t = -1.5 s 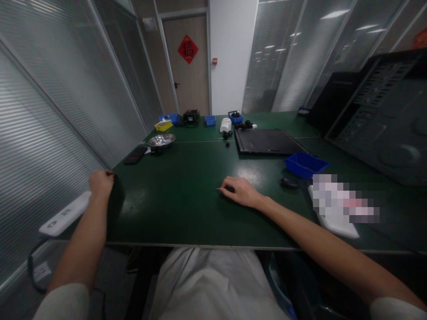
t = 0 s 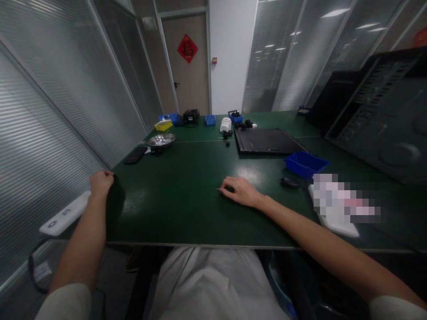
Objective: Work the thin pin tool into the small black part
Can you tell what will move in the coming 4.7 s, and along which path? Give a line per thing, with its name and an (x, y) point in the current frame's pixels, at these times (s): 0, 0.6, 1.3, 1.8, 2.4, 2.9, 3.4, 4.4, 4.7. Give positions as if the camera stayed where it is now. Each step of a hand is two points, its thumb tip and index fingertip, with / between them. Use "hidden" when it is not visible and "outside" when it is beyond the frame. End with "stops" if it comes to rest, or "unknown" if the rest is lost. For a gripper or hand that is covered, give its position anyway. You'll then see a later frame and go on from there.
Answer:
small black part: (113, 175) (114, 175) (210, 188) (208, 190) (210, 190) (213, 192) (214, 192) (211, 189) (210, 188)
left hand: (113, 176)/(114, 177) (114, 176)/(115, 176) (213, 189)/(215, 188) (212, 194)/(214, 191) (212, 192)/(215, 190) (213, 195)/(217, 192) (214, 193)/(216, 190) (210, 192)/(214, 190) (208, 190)/(213, 189)

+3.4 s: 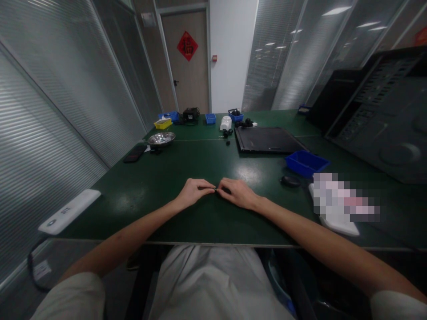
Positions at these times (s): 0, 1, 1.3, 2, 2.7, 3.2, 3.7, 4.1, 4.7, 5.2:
small black part: (215, 190) (211, 188) (211, 187) (115, 173) (114, 173) (115, 173) (114, 171) (113, 171) (113, 173) (206, 181)
left hand: (214, 191)/(217, 189) (211, 191)/(215, 189) (209, 189)/(214, 187) (116, 175)/(117, 172) (115, 173)/(116, 171) (114, 174)/(116, 172) (114, 173)/(115, 171) (114, 173)/(114, 172) (115, 173)/(112, 175) (203, 182)/(206, 182)

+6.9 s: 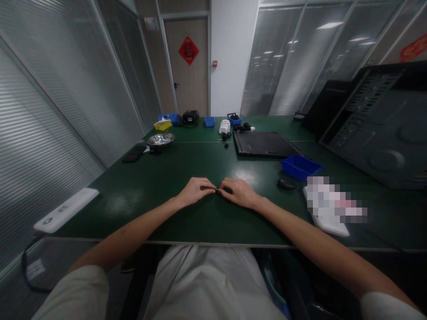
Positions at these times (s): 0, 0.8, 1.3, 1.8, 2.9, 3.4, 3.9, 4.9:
small black part: (216, 189) (212, 195) (213, 195) (211, 189) (111, 171) stops
left hand: (215, 192)/(218, 190) (214, 187)/(215, 186) (213, 193)/(214, 191) (211, 192)/(212, 190) (113, 172)/(113, 172) (112, 173)/(111, 173) stops

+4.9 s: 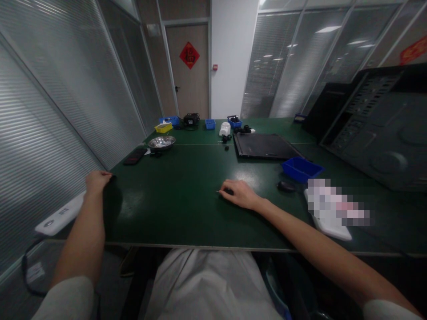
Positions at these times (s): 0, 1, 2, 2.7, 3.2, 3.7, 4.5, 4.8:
small black part: (111, 176) (213, 192) (213, 191) (215, 194) (212, 192) (213, 193) (214, 196) (212, 190)
left hand: (112, 176)/(111, 178) (214, 196)/(216, 192) (212, 193)/(216, 191) (214, 196)/(218, 194) (212, 189)/(215, 189) (212, 192)/(214, 194) (213, 197)/(216, 189) (213, 192)/(215, 190)

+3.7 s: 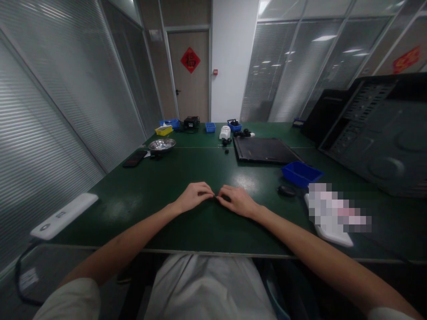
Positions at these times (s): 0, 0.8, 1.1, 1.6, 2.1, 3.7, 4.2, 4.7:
thin pin tool with black handle: (224, 197) (225, 197) (226, 194) (226, 194) (226, 194) (209, 305) (226, 281) (242, 259)
small black part: (213, 196) (215, 200) (212, 194) (133, 172) hidden (109, 175) (122, 175) (197, 188)
left hand: (213, 196)/(215, 197) (213, 201)/(216, 193) (213, 196)/(215, 194) (135, 173)/(136, 171) unknown
right hand: (219, 200)/(219, 199) (221, 199)/(221, 198) (222, 196)/(223, 195) (223, 195)/(224, 195) (223, 195)/(224, 196) outside/(176, 304) unknown

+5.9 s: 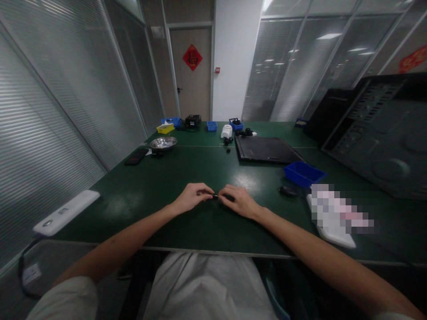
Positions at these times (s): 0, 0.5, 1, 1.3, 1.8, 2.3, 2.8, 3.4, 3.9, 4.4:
small black part: (213, 196) (213, 197) (214, 199) (214, 200) (211, 198) (210, 195) (157, 172) (116, 174) (112, 175) (112, 176)
left hand: (212, 198)/(214, 195) (212, 200)/(213, 197) (214, 202)/(216, 200) (214, 202)/(215, 200) (212, 194)/(214, 193) (211, 199)/(215, 197) (156, 175)/(159, 172) (117, 176)/(115, 172) (114, 176)/(113, 175) (114, 176)/(113, 176)

